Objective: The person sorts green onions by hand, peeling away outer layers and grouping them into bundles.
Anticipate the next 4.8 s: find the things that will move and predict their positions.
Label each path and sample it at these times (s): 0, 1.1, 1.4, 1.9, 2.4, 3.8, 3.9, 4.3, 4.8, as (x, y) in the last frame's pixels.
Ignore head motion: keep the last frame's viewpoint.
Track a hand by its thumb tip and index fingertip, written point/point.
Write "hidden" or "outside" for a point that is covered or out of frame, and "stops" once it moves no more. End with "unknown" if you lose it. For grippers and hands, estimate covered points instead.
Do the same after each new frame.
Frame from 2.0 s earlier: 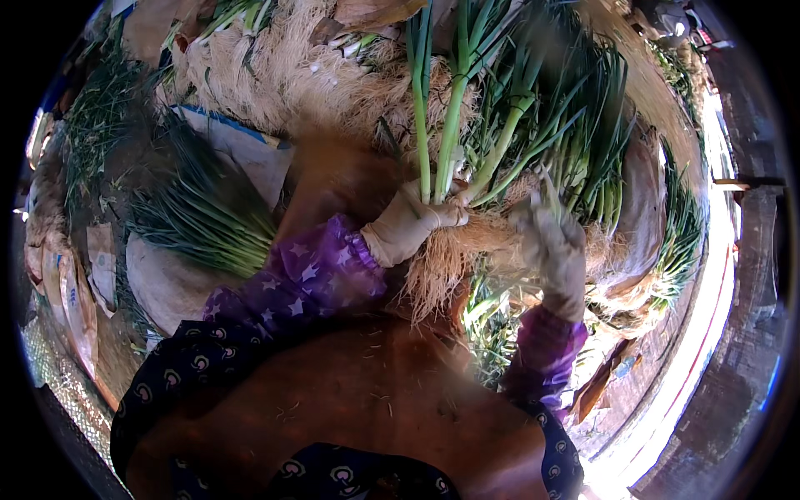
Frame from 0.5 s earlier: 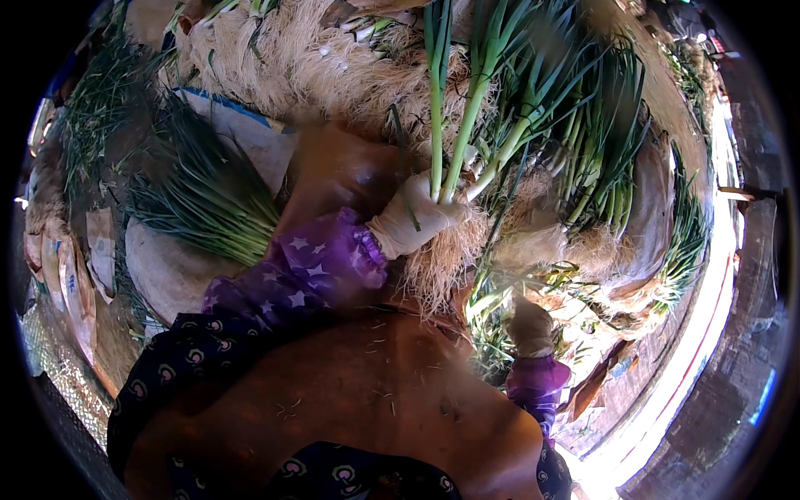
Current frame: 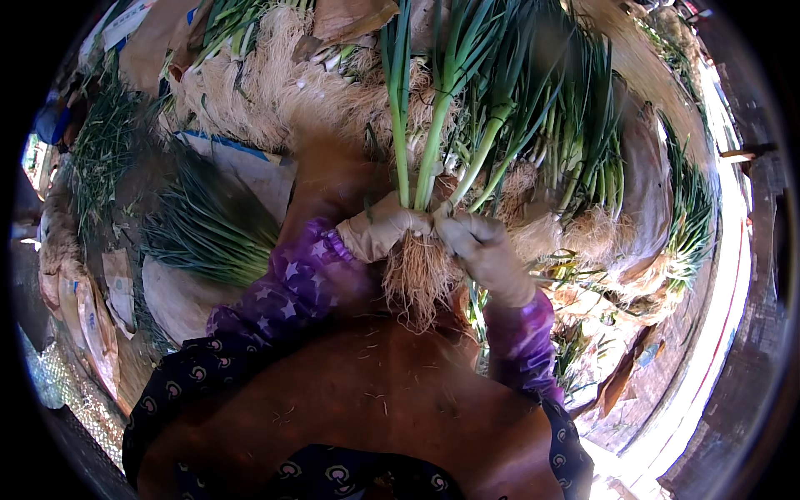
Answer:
bunch of green onions: (425, 169) (424, 176) (430, 181) (428, 157) (418, 179) (436, 173) (432, 169) (392, 146) (405, 164)
thick green onion: hidden hidden hidden hidden hidden (512, 199) (504, 188) (479, 139) (491, 158)
left hand: (441, 223)/(447, 213) (440, 243)/(448, 222) (441, 262)/(450, 255) (427, 222)/(445, 214) (423, 243)/(430, 231) (460, 226)/(460, 221) (461, 222)/(462, 217) (415, 198)/(424, 192) (434, 222)/(437, 217)
right hand: (464, 237)/(462, 245) (424, 305)/(417, 289) (492, 124)/(510, 119) (542, 191)/(514, 176) (463, 178)/(450, 184) (505, 206)/(497, 189) (493, 197)/(488, 180) (591, 200)/(601, 190) (489, 181)/(477, 173)

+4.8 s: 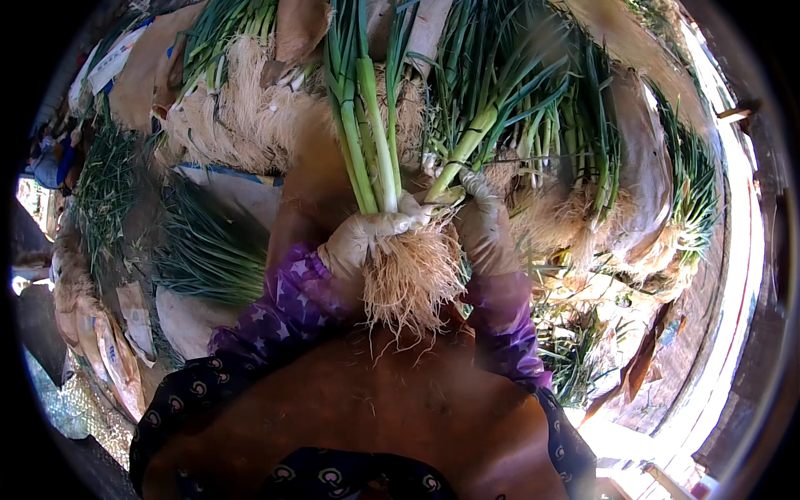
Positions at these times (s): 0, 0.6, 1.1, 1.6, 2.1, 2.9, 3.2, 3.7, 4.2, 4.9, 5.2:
bunch of green onions: (372, 169) (388, 185) (378, 164) (377, 174) (377, 179) (370, 184) (368, 181) (384, 183) (375, 183) (278, 180) (314, 170)
thick green onion: (462, 150) (454, 156) (444, 147) (440, 147) (437, 150) (449, 156) (447, 153) (446, 157) (445, 147) hidden hidden
left hand: (407, 222)/(412, 217) (424, 240)/(430, 229) (412, 214)/(415, 206) (413, 218)/(416, 211) (411, 233)/(412, 201) (397, 230)/(417, 221) (396, 227)/(410, 213) (406, 243)/(413, 214) (411, 248)/(417, 229) (336, 232)/(365, 226) (329, 215)/(403, 195)
right hand: (467, 175)/(454, 168) (456, 146)/(450, 151) (505, 187)/(490, 193) (476, 256)/(482, 244) (441, 186)/(439, 195) (452, 178)/(441, 188) (464, 247)/(460, 242) (424, 210)/(422, 201) (486, 261)/(487, 242) (317, 326)/(309, 267) (345, 284)/(343, 230)

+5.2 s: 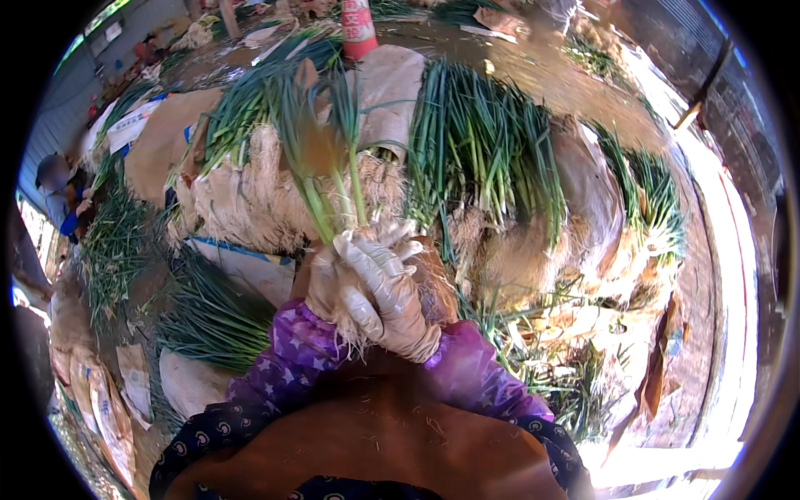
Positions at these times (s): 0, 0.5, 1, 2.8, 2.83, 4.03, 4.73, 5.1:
bunch of green onions: (335, 206) (344, 167) (361, 195) (376, 215) (379, 217) (386, 219) (368, 221) (363, 209)
leafy green onion: hidden hidden hidden (421, 197) (421, 200) (438, 204) (428, 209) (429, 196)
left hand: (345, 236)/(392, 225) (363, 204)/(379, 204) (388, 235)/(396, 227) (407, 252)/(420, 246) (408, 252)/(421, 247) (419, 251)/(417, 230) (393, 260)/(409, 260) (393, 244)/(403, 237)
right hand: (355, 287)/(354, 245) (487, 191)/(500, 188) (536, 253)/(556, 242) (474, 200)/(470, 206) (467, 200)/(463, 207) (499, 210)/(478, 223) (443, 193)/(427, 197) (457, 208)/(453, 219)

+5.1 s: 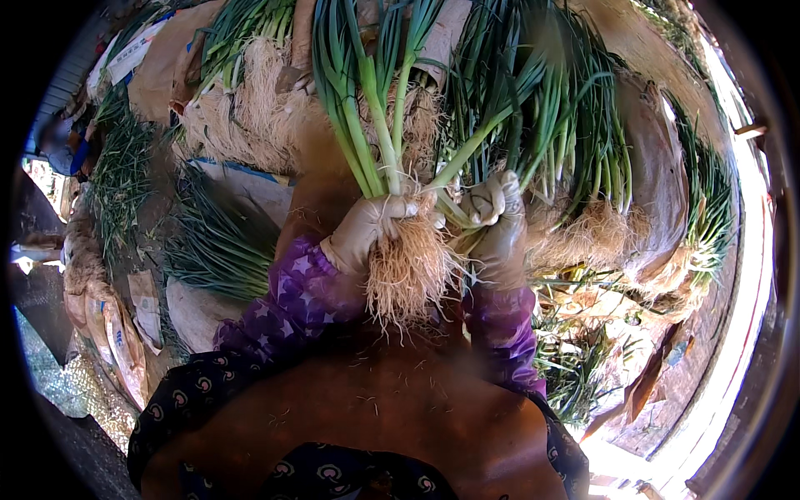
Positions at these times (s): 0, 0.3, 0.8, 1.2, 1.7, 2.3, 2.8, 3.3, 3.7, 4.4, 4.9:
bunch of green onions: (374, 156) (403, 174) (393, 172) (402, 197) (415, 181) (401, 168) (408, 175) (412, 155) (398, 160) (393, 192) (403, 166)
thin green onion: hidden hidden hidden hidden (549, 193) (472, 163) (449, 164) hidden hidden hidden hidden
green onion with splayed leaves: hidden hidden hidden hidden hidden hidden hidden hidden hidden (447, 171) (468, 149)
left hand: (410, 210)/(425, 200) (437, 223)/(440, 201) (422, 236)/(441, 209) (370, 263)/(430, 248) (427, 251)/(444, 241) (402, 225)/(421, 224) (403, 244)/(436, 239) (372, 213)/(423, 213) (392, 220)/(424, 214) (392, 264)/(420, 248) (397, 219)/(426, 224)
right hand: (506, 175)/(497, 191) (479, 227)/(474, 250) (487, 307)/(499, 291) (430, 173)/(440, 150) (533, 204)/(527, 209) (496, 309)/(489, 320) (431, 190)/(433, 197) (449, 263)/(450, 256) (597, 189)/(594, 190) (452, 144)/(446, 153) (499, 297)/(497, 288)

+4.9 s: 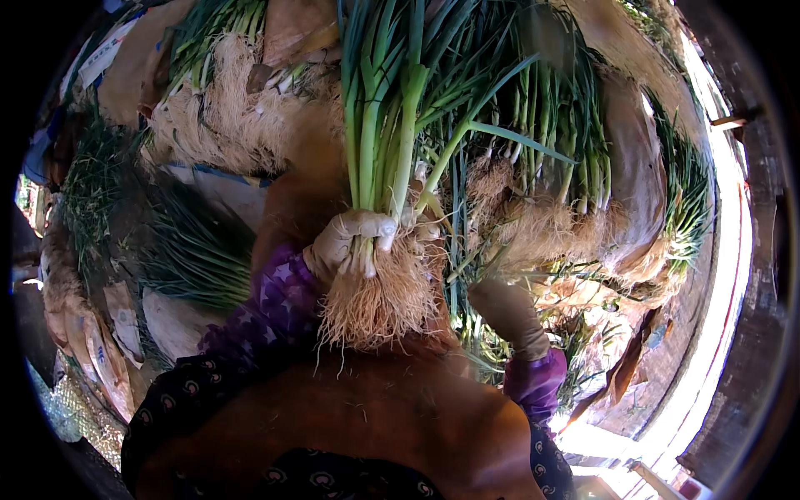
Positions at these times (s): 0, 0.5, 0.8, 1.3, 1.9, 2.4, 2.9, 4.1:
bunch of green onions: (382, 169) (378, 170) (386, 177) (355, 167) (336, 162) (379, 161) (372, 165) (346, 182)
pair of green onions: hidden hidden hidden hidden (482, 132) (473, 152) (454, 157) (416, 158)
left hand: (378, 225)/(408, 227) (381, 223)/(403, 217) (383, 237)/(408, 231) (336, 222)/(407, 204) (359, 216)/(381, 198) (402, 217)/(411, 209) (379, 207)/(406, 202) (345, 240)/(381, 225)
right hand: (481, 295)/(479, 286) (438, 263)/(441, 245) (443, 232)/(434, 203) (502, 191)/(508, 185) (462, 169)/(465, 167) (441, 216)/(460, 202) (429, 232)/(434, 215) (473, 223)/(483, 197)

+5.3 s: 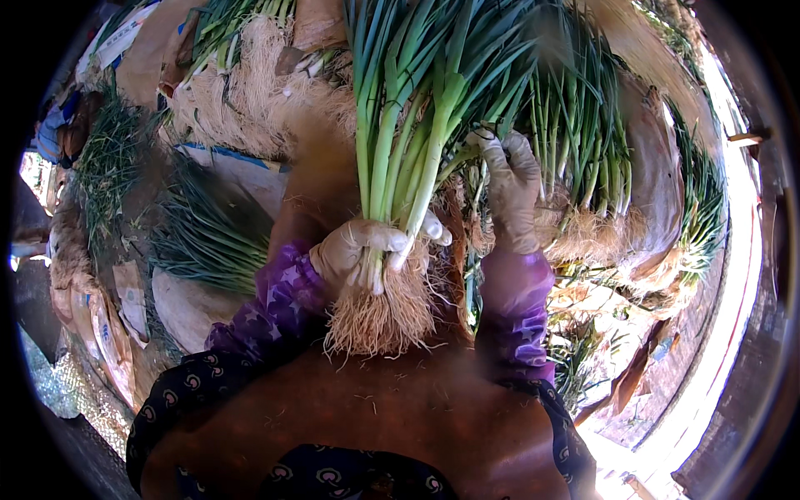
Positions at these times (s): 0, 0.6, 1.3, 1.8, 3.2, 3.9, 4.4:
bunch of green onions: (395, 181) (384, 175) (401, 176) (363, 148) (408, 179) (411, 187) (406, 188)
pair of green onions: (462, 152) (471, 163) (474, 166) hidden hidden hidden hidden
left hand: (400, 244)/(436, 228) (385, 218)/(437, 201) (387, 227)/(430, 214) (345, 215)/(392, 196) (402, 228)/(414, 247) (413, 242)/(424, 253) (390, 236)/(410, 249)
right hand: (492, 138)/(483, 134) (507, 270)/(511, 259) (494, 153)/(495, 142) (587, 329)/(580, 333) (506, 323)/(516, 313) (560, 283)/(529, 274) (484, 216)/(474, 220)

